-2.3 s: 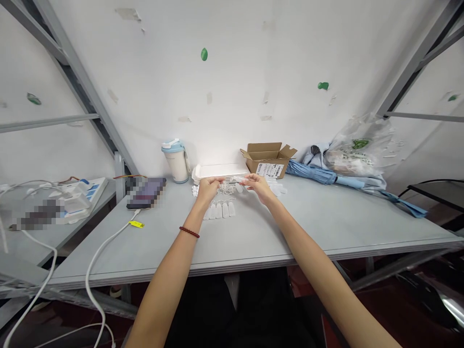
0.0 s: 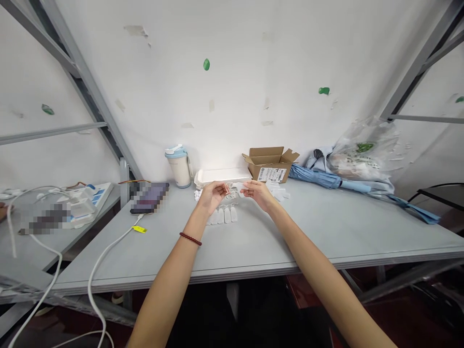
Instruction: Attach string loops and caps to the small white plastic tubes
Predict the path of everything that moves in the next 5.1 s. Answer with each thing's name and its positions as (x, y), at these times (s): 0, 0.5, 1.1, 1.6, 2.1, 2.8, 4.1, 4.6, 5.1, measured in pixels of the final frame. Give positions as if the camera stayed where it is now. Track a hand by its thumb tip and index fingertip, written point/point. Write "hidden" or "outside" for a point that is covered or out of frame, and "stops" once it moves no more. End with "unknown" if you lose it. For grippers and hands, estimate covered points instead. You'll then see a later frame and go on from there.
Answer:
small translucent white plastic tube: (241, 189) (242, 188) (242, 188) (240, 188) (238, 188) (235, 191) (242, 200) (241, 209) (240, 212)
left hand: (224, 183)/(223, 186) (225, 183)/(224, 186) (224, 183)/(223, 186) (233, 186)/(229, 190) (235, 186)/(234, 188) (236, 187)/(232, 194) (245, 208)/(244, 193) (245, 222)/(243, 211) (243, 223)/(242, 210)
right hand: (243, 184)/(245, 186) (244, 182)/(245, 186) (244, 182)/(245, 185) (242, 183)/(244, 187) (241, 185)/(242, 188) (234, 194)/(232, 190) (239, 196)/(241, 198) (240, 209)/(244, 213) (240, 209)/(244, 214)

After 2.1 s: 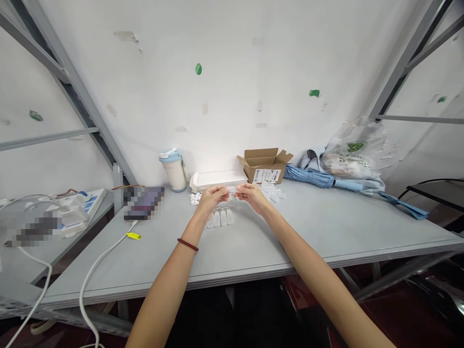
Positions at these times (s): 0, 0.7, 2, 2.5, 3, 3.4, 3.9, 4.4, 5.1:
small translucent white plastic tube: (233, 190) (231, 194) (238, 202) (237, 212) (236, 214) stops
left hand: (231, 189)/(229, 191) (231, 189)/(228, 197) (241, 210)/(240, 196) (242, 224)/(240, 213) (239, 225)/(238, 212) (238, 227)/(239, 213) (237, 227)/(239, 214) (232, 210)/(236, 208) (213, 200)/(223, 194)
right hand: (237, 187)/(238, 191) (230, 196)/(228, 193) (235, 198)/(237, 200) (236, 211)/(240, 215) (237, 212)/(241, 216) (238, 209)/(242, 213) (242, 196)/(237, 191) (241, 199)/(235, 196) (243, 194)/(237, 194)

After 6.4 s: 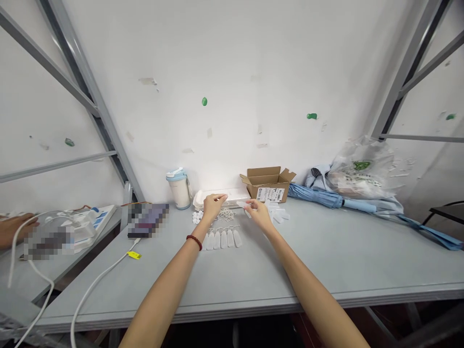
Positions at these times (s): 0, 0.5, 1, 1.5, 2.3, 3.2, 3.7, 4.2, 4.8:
small translucent white plastic tube: (244, 204) (238, 206) (236, 210) (235, 209) (237, 207) (242, 231) (241, 236) stops
small cap with string loop: (226, 196) (223, 203) (228, 207) (230, 207) (233, 204) hidden hidden hidden hidden
left hand: (226, 196)/(227, 196) (221, 203)/(224, 202) (228, 207)/(231, 207) (232, 207)/(232, 209) (231, 207)/(232, 210) (248, 242)/(246, 222) (244, 251)/(243, 226) (239, 248)/(241, 225) (240, 248)/(242, 227)
right hand: (245, 205)/(244, 203) (241, 208)/(239, 204) (238, 213)/(235, 209) (238, 208)/(236, 209) (235, 207)/(234, 208) (241, 229)/(248, 234) (244, 234)/(246, 237) stops

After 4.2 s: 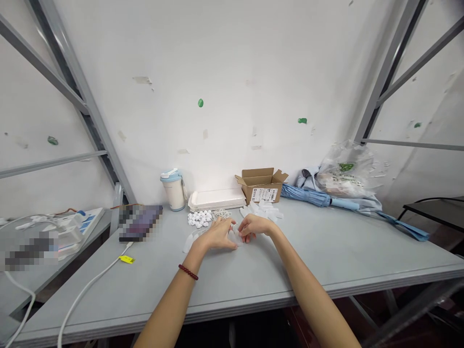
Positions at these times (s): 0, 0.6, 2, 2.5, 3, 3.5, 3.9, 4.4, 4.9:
small translucent white plastic tube: hidden hidden hidden (240, 211) (238, 206) (236, 208) (233, 207) (232, 208) (230, 211)
left hand: (235, 249)/(237, 225) (237, 248)/(238, 228) (213, 219)/(222, 216) (214, 214)/(223, 203) (220, 209)/(223, 207) (221, 209)/(224, 207) (224, 211)/(227, 210) (226, 207)/(227, 205) (229, 207)/(230, 208)
right hand: (241, 236)/(241, 237) (239, 236)/(241, 237) (245, 215)/(240, 212) (243, 216)/(240, 217) (241, 211)/(241, 208) (236, 215)/(238, 207) (235, 215)/(234, 203) (232, 214)/(231, 205) (231, 215)/(228, 207)

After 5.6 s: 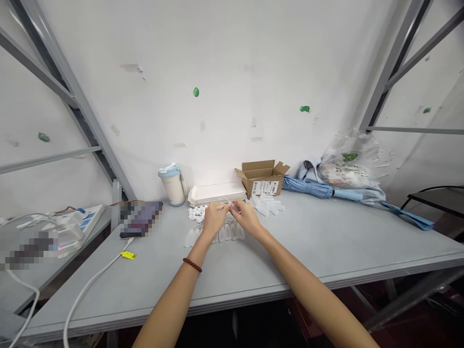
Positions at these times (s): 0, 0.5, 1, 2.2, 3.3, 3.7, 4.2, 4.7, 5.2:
small translucent white plastic tube: (231, 206) (237, 206) (242, 215) (245, 228) stops
small cap with string loop: hidden hidden hidden hidden hidden hidden (217, 196) (225, 203) (229, 207)
left hand: (230, 205)/(234, 210) (242, 215)/(240, 201) (245, 219)/(245, 206) (248, 237)/(248, 219) (230, 212)/(232, 206) (217, 212)/(225, 208) (216, 200)/(219, 192) (228, 204)/(224, 200) (230, 204)/(228, 204)
right hand: (230, 208)/(229, 205) (235, 206)/(234, 209) (240, 209)/(238, 209) (248, 226)/(249, 229) (249, 212)/(248, 218) (251, 205)/(245, 201) (251, 209)/(245, 208) (246, 208)/(244, 200) (235, 212)/(234, 203)

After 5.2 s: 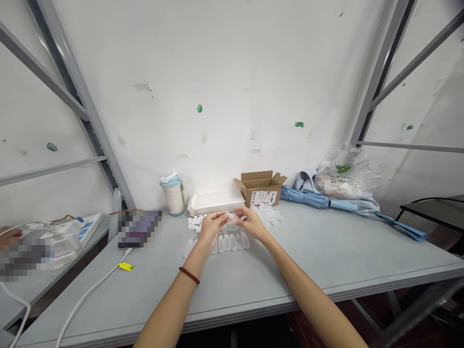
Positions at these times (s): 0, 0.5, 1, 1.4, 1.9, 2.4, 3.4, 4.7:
small translucent white plastic tube: (235, 217) (234, 218) (234, 213) (233, 212) (238, 219) (243, 223) (249, 237) (247, 239)
left hand: (230, 213)/(227, 213) (234, 216)/(236, 217) (233, 215)/(236, 221) (232, 215)/(234, 215) (243, 226)/(243, 211) (246, 228)/(246, 214) (254, 244)/(252, 235) (252, 245)/(250, 233)
right hand: (234, 221)/(233, 212) (232, 224)/(230, 221) (233, 219)/(230, 210) (233, 216)/(231, 212) (238, 218)/(234, 215) (244, 220)/(239, 218) (253, 234)/(254, 236) (251, 237)/(253, 238)

